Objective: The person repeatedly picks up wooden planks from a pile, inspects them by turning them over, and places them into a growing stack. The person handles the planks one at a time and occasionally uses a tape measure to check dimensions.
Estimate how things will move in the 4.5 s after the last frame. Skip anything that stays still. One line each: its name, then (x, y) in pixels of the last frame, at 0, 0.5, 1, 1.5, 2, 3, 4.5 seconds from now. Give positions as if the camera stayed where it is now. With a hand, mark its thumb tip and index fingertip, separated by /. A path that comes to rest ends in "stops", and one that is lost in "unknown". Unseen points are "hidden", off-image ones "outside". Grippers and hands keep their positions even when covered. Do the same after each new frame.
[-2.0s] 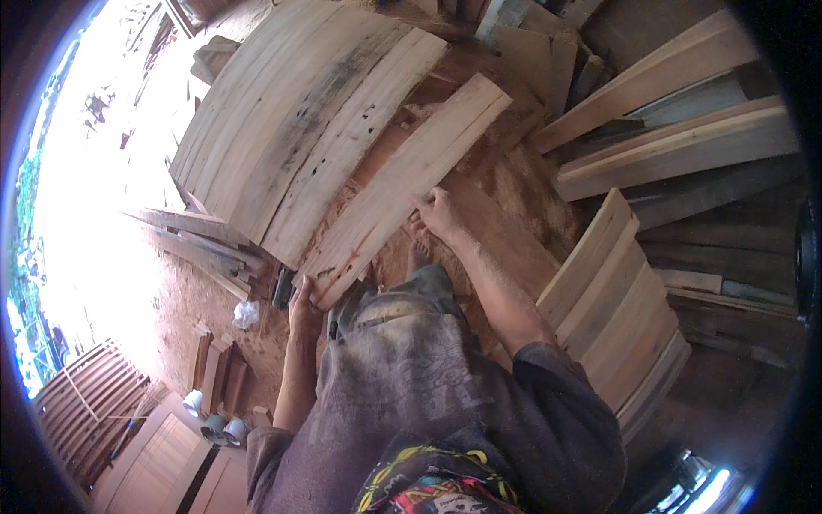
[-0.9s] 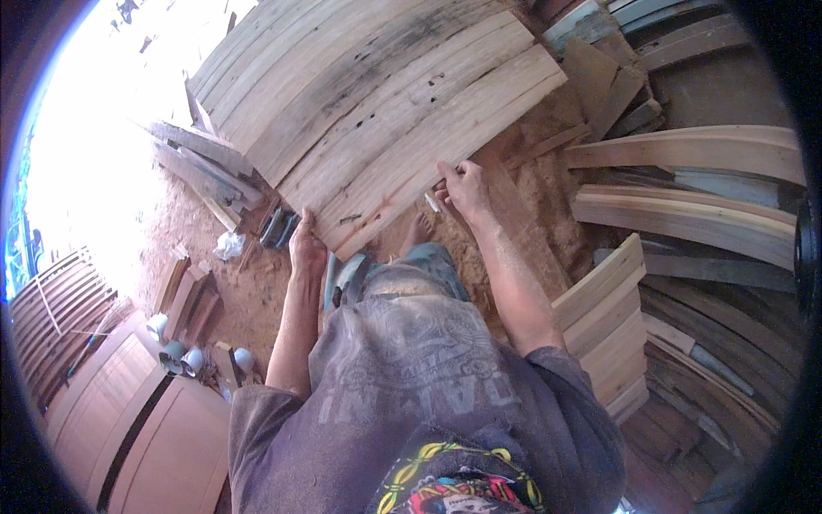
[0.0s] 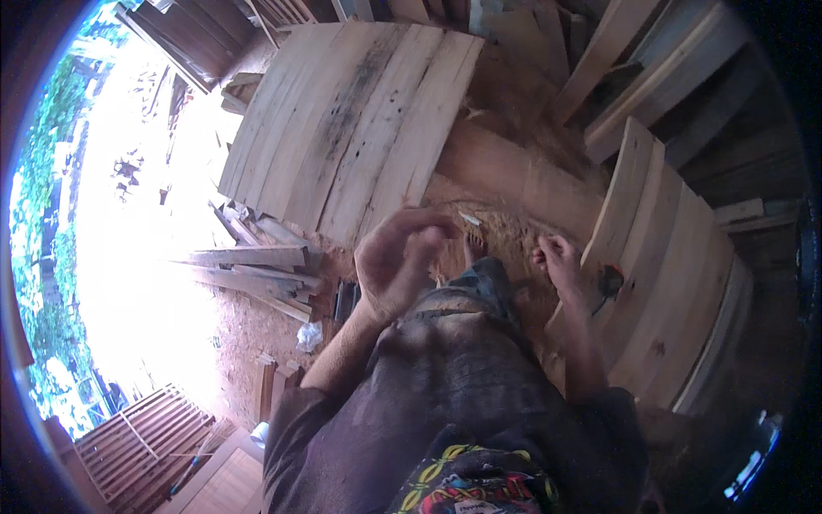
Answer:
plain pale plank: (710, 337) (710, 337) (710, 337) (710, 337) (716, 342) (702, 377) (488, 238)
left hand: (433, 239)/(438, 224) outside outside (583, 340)/(594, 313) (602, 385)/(602, 362) (579, 369)/(579, 348) (429, 309)/(440, 310)
right hand: (537, 237)/(535, 244) (498, 319)/(498, 322) (542, 348)/(537, 350) (634, 403)/(637, 403) (677, 373)/(695, 367) (673, 406)/(683, 399) (493, 226)/(482, 225)

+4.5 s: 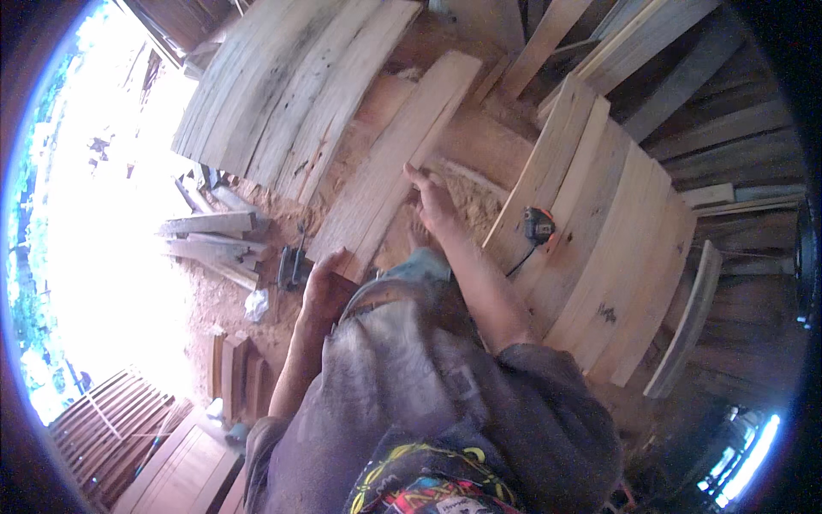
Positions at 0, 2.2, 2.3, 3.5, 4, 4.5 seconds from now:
plain pale plank: (392, 167) (384, 101) (385, 101) (375, 110) stops
left hand: (337, 245)/(349, 247) (316, 211)/(327, 210) (319, 212)/(331, 214) (308, 224)/(329, 226) (331, 259)/(331, 258) (368, 255)/(372, 252)
right hand: (407, 164)/(401, 168) (401, 114)/(411, 122) (401, 114)/(412, 123) (403, 114)/(406, 124) (445, 254)/(443, 260) (474, 310)/(472, 310)

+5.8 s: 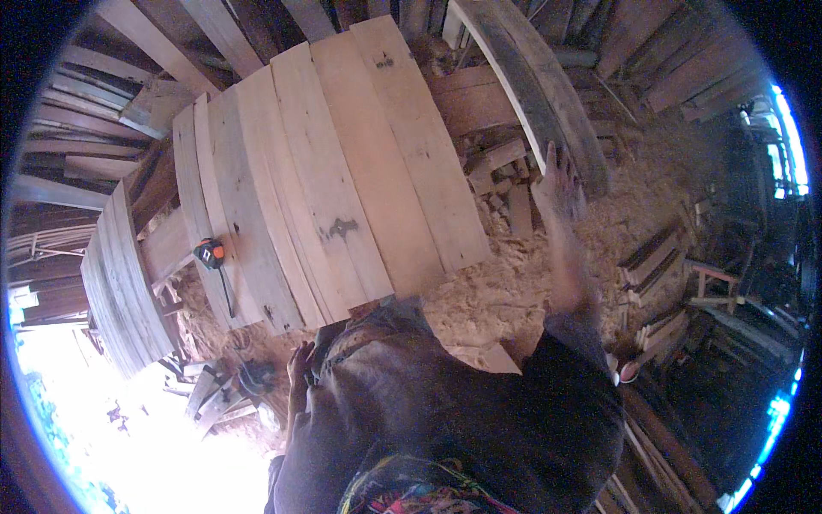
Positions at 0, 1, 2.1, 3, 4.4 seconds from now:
plank with one dark gray face: (524, 85) (304, 169) (166, 305) (162, 300) (170, 296)
left hand: (301, 344)/(302, 337) (237, 338)/(233, 330) (195, 362)/(199, 360) (154, 344)/(171, 335) (196, 335)/(212, 331)
right hand: (546, 177)/(561, 144) (361, 236)/(356, 198) (193, 313)/(198, 294) (163, 301)/(173, 290) (188, 321)/(205, 305)

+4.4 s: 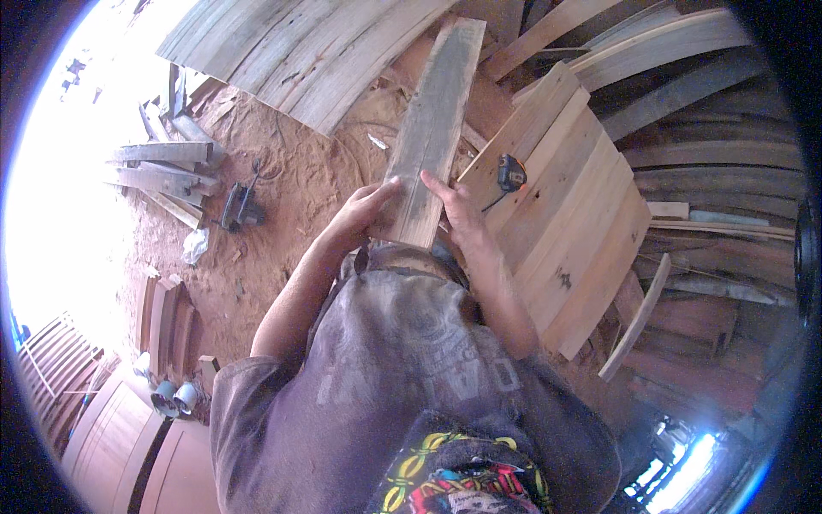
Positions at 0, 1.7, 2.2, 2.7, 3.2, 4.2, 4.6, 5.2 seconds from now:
plank with one dark gray face: (434, 128) (463, 126) (478, 167) (435, 135) (409, 135) (465, 137) (547, 170) (620, 293)
left hand: (396, 180)/(404, 196) (441, 247)/(440, 203) (443, 316)/(465, 283) (407, 231)/(410, 201) (385, 225)/(381, 195) (348, 228)/(348, 224) (361, 222)/(363, 224) (360, 224)/(359, 225)
right hand: (427, 171)/(422, 171) (447, 184)/(432, 179) (457, 195)/(428, 188) (438, 200)/(422, 187) (425, 173)/(407, 179) (470, 190)/(470, 198) (527, 221)/(513, 221) (595, 328)/(592, 333)

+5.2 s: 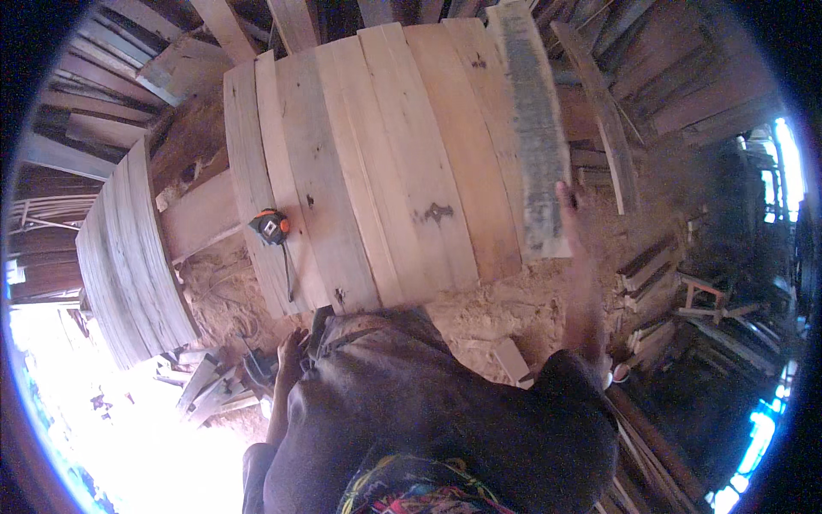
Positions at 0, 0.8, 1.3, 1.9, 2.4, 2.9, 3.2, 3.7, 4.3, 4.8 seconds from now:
black and orange tape measure: (270, 227) (270, 227) (270, 227) (296, 219) (401, 207) (389, 212) stops
tan plank with small knots: (252, 190) (252, 190) (252, 190) (249, 200) (258, 195) (213, 229) (192, 256) (225, 224) (229, 211) (228, 213)
left hand: (294, 331)/(299, 326) (296, 332)/(301, 329) (287, 328)/(287, 317) (290, 284)/(297, 279) (286, 266)/(294, 262) (257, 268)/(270, 274) (247, 275)/(251, 284) (249, 267)/(256, 277) (246, 275)/(236, 272) (244, 281)/(223, 277)
right hand: (557, 186)/(566, 185) (574, 165)/(591, 164) (410, 158)/(417, 140) (309, 224)/(300, 191) (399, 215)/(413, 179) (379, 227)/(398, 197) (377, 240)/(393, 216) (388, 253)/(405, 233) (453, 264)/(466, 255) (520, 239)/(541, 238)

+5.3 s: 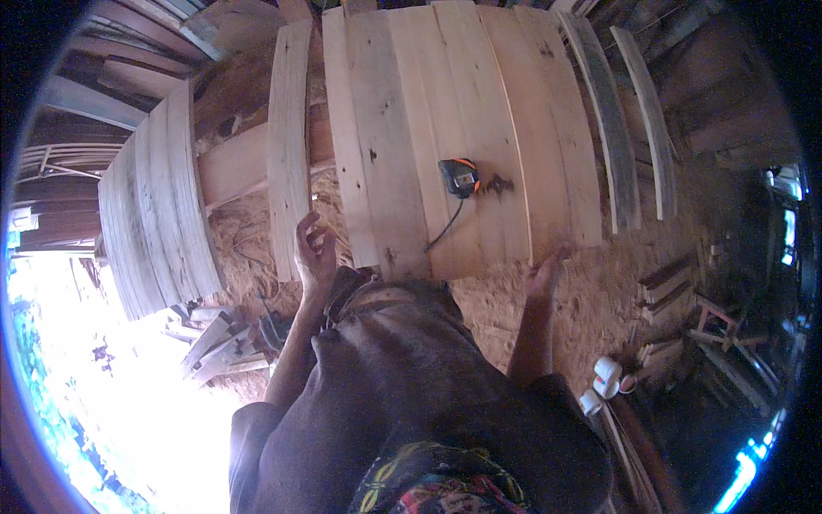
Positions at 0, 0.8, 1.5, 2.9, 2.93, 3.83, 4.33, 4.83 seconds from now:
wide orange-tinted plank: (529, 131) (554, 144) (518, 141) (390, 129) (382, 128) (306, 154) (234, 205) (233, 210)
left hand: (329, 233)/(314, 215) (339, 229)/(330, 215) (299, 204)/(288, 193) (317, 197)/(298, 177) (316, 208)/(297, 186) (329, 255)/(340, 250) (280, 253)/(291, 258) (273, 252)/(282, 260)
right hand: (565, 245)/(548, 243) (549, 267)/(527, 269) (528, 231)/(534, 226) (417, 148)/(397, 181) (398, 148)/(386, 180) (331, 168)/(350, 174) (247, 263)/(248, 234) (256, 228)/(265, 206)

